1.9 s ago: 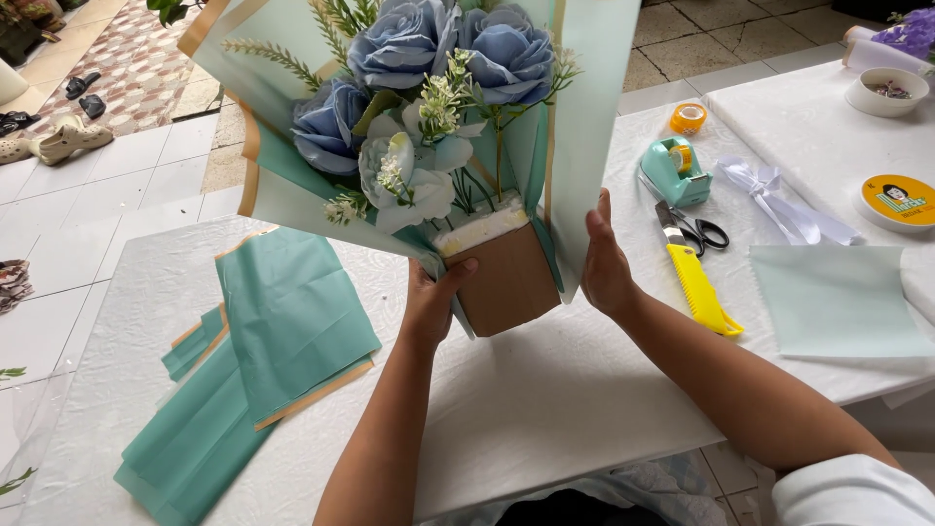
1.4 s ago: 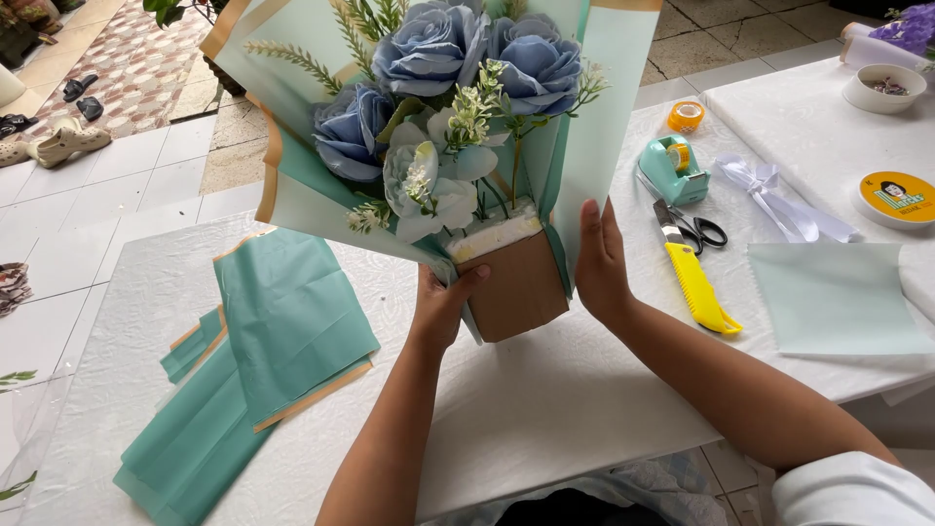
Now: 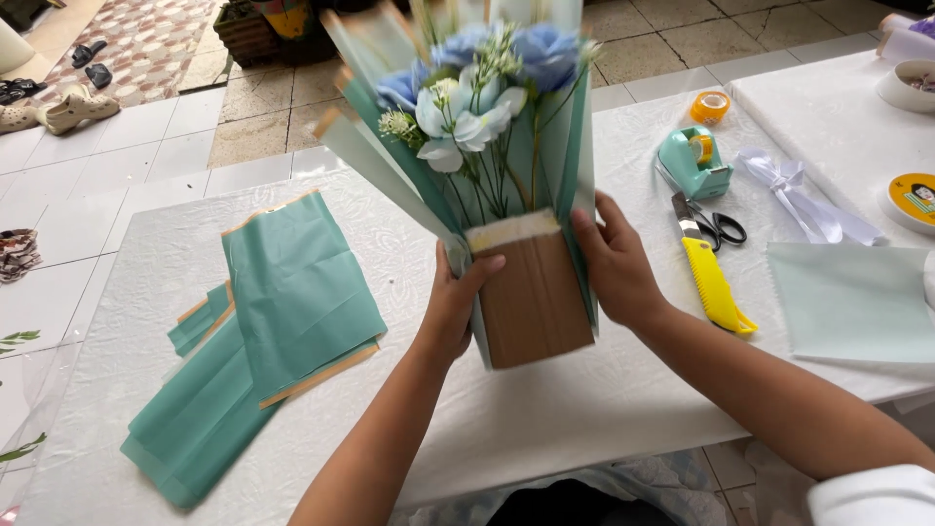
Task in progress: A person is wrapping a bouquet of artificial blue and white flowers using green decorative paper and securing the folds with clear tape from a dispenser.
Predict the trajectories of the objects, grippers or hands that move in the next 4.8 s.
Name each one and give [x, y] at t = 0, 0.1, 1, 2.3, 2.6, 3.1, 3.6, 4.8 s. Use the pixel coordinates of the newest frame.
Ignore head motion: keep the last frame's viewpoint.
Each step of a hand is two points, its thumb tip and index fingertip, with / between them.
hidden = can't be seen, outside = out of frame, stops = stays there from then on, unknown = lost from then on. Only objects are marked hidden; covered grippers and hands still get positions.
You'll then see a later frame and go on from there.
blue and white flower bouquet in green paper: [489, 175] [493, 203] [488, 244] [488, 233] [488, 233] [488, 235] [489, 232] [480, 225]
left hand: [511, 252]/[473, 224] [503, 263]/[469, 248] [530, 283]/[524, 255] [531, 270]/[526, 261] [529, 269]/[528, 259] [524, 272]/[531, 259] [527, 268]/[531, 258] [522, 268]/[523, 259]
right hand: [582, 211]/[573, 186] [579, 230]/[569, 213] [559, 271]/[556, 295] [551, 274]/[557, 280] [549, 273]/[557, 278] [543, 276]/[551, 281] [547, 275]/[555, 282] [574, 271]/[570, 254]

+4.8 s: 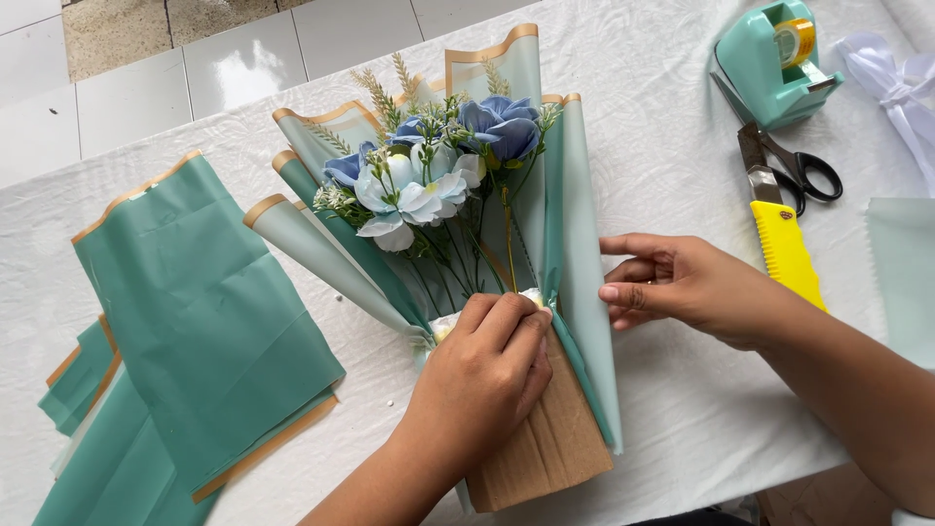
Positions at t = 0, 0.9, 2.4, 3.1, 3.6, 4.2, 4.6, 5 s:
right hand: [610, 294]/[594, 246] [562, 309]/[578, 319] [564, 311]/[578, 317] [585, 298]/[588, 283] [588, 302]/[650, 283] [606, 281]/[625, 312] [575, 306]/[584, 322] [560, 309]/[580, 313]

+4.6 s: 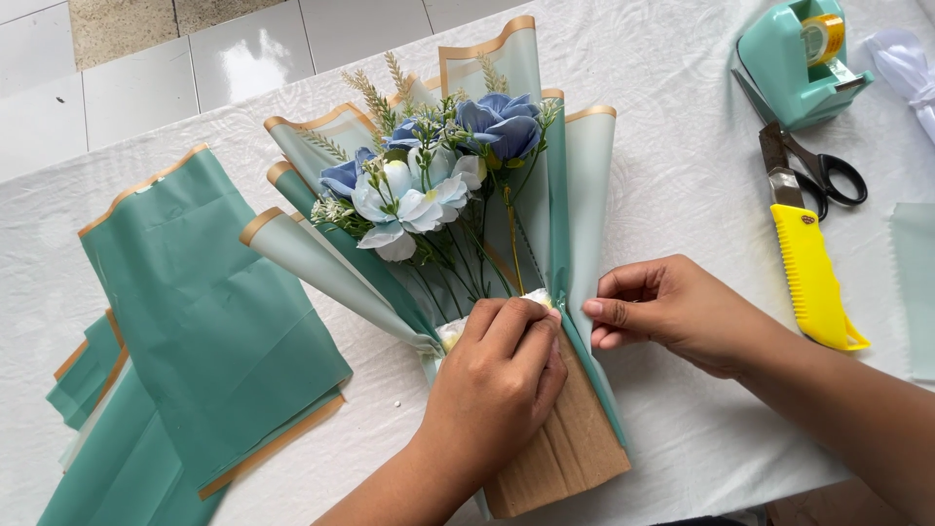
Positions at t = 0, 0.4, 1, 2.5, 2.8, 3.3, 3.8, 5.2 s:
left hand: [553, 335]/[552, 327] [552, 339]/[552, 330] [555, 341]/[565, 323] [547, 343]/[565, 317] [552, 344]/[564, 315] [564, 353]/[562, 333] [557, 351]/[560, 329] [550, 348]/[561, 316]
right hand: [587, 310]/[595, 326] [571, 312]/[592, 317] [565, 310]/[583, 314] [625, 338]/[611, 352] [637, 326]/[607, 308] [583, 94]/[585, 99] [574, 101]/[516, 106] [570, 319]/[580, 331]

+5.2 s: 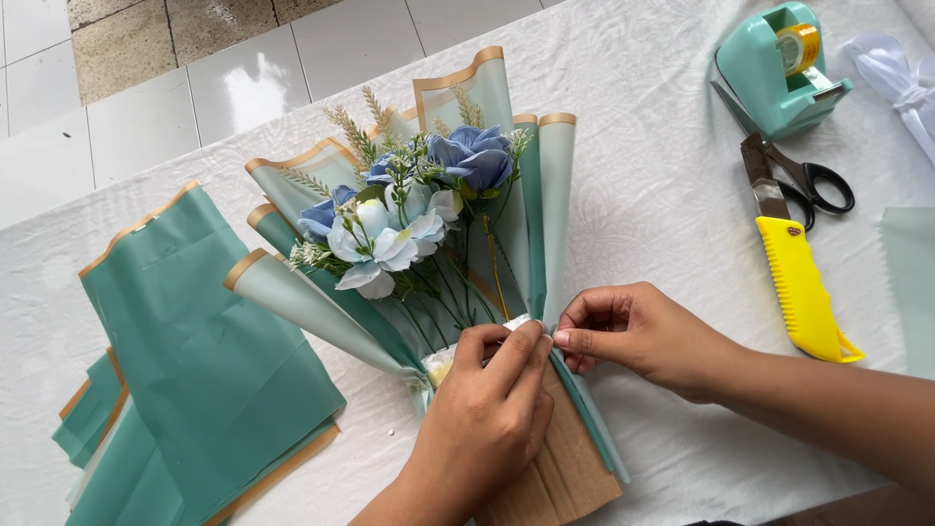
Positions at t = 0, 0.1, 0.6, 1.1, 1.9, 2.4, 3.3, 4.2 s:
left hand: [532, 371]/[542, 339] [534, 369]/[536, 348] [538, 366]/[552, 336] [529, 367]/[534, 344] [525, 372]/[545, 338] [539, 377]/[555, 341] stops
right hand: [555, 339]/[565, 350] [553, 339]/[566, 352] [552, 338]/[558, 345] [563, 353]/[551, 344] [596, 357]/[549, 337] [596, 372]/[553, 340] [550, 100]/[585, 140] [584, 178]/[556, 166]

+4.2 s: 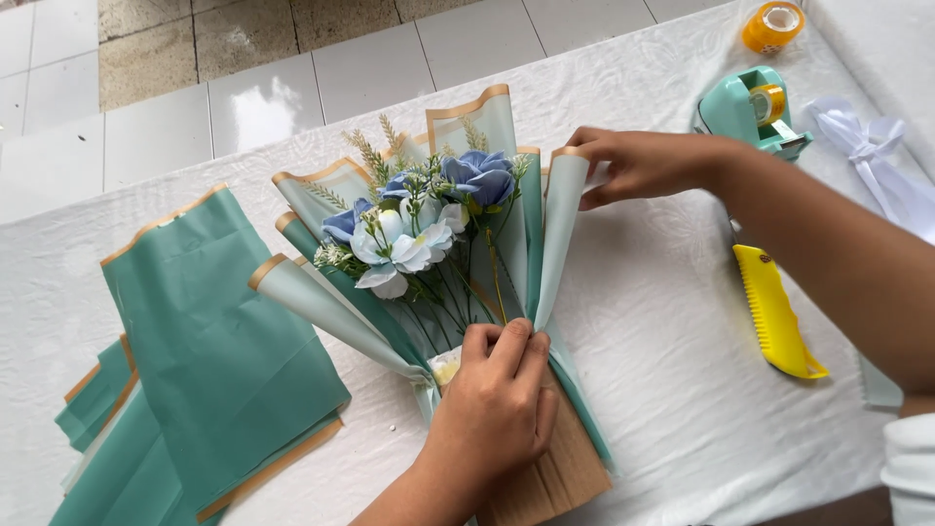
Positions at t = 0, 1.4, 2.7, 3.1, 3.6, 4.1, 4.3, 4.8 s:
left hand: [538, 374]/[539, 341] [537, 380]/[542, 344] [535, 385]/[543, 351] [540, 391]/[544, 361] [540, 387]/[540, 354] [541, 365]/[542, 328] [542, 362]/[541, 329] [543, 351]/[544, 329]
right hand: [580, 199]/[554, 188] [783, 114]/[783, 127] [798, 157]/[806, 190] [796, 175]/[810, 204] [583, 324]/[577, 324] [565, 328]/[569, 303] [562, 330]/[572, 312] [556, 334]/[580, 328]

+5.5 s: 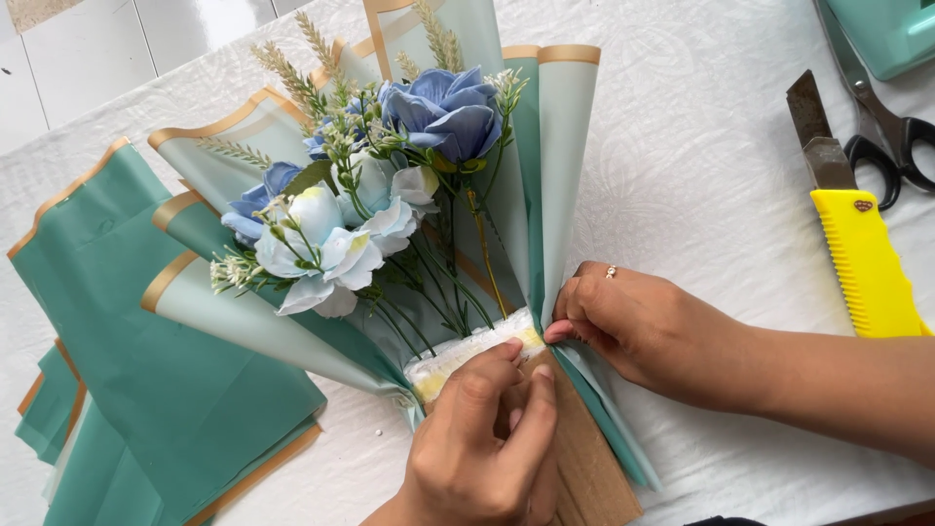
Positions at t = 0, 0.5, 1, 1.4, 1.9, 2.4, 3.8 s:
blue and white flower bouquet in green paper: [425, 286] [425, 283] [425, 284] [433, 279] [431, 283] [427, 305] hidden
left hand: [522, 398]/[537, 384] [523, 398]/[525, 342] [514, 381]/[516, 341] [528, 332]/[519, 334] [530, 333]/[523, 334] [531, 354]/[513, 355] outside/[277, 478]
right hand: [562, 327]/[594, 333] [563, 323]/[591, 319] [558, 325]/[594, 317] [560, 321]/[594, 306] [552, 326]/[596, 288] [582, 282]/[600, 275] unknown

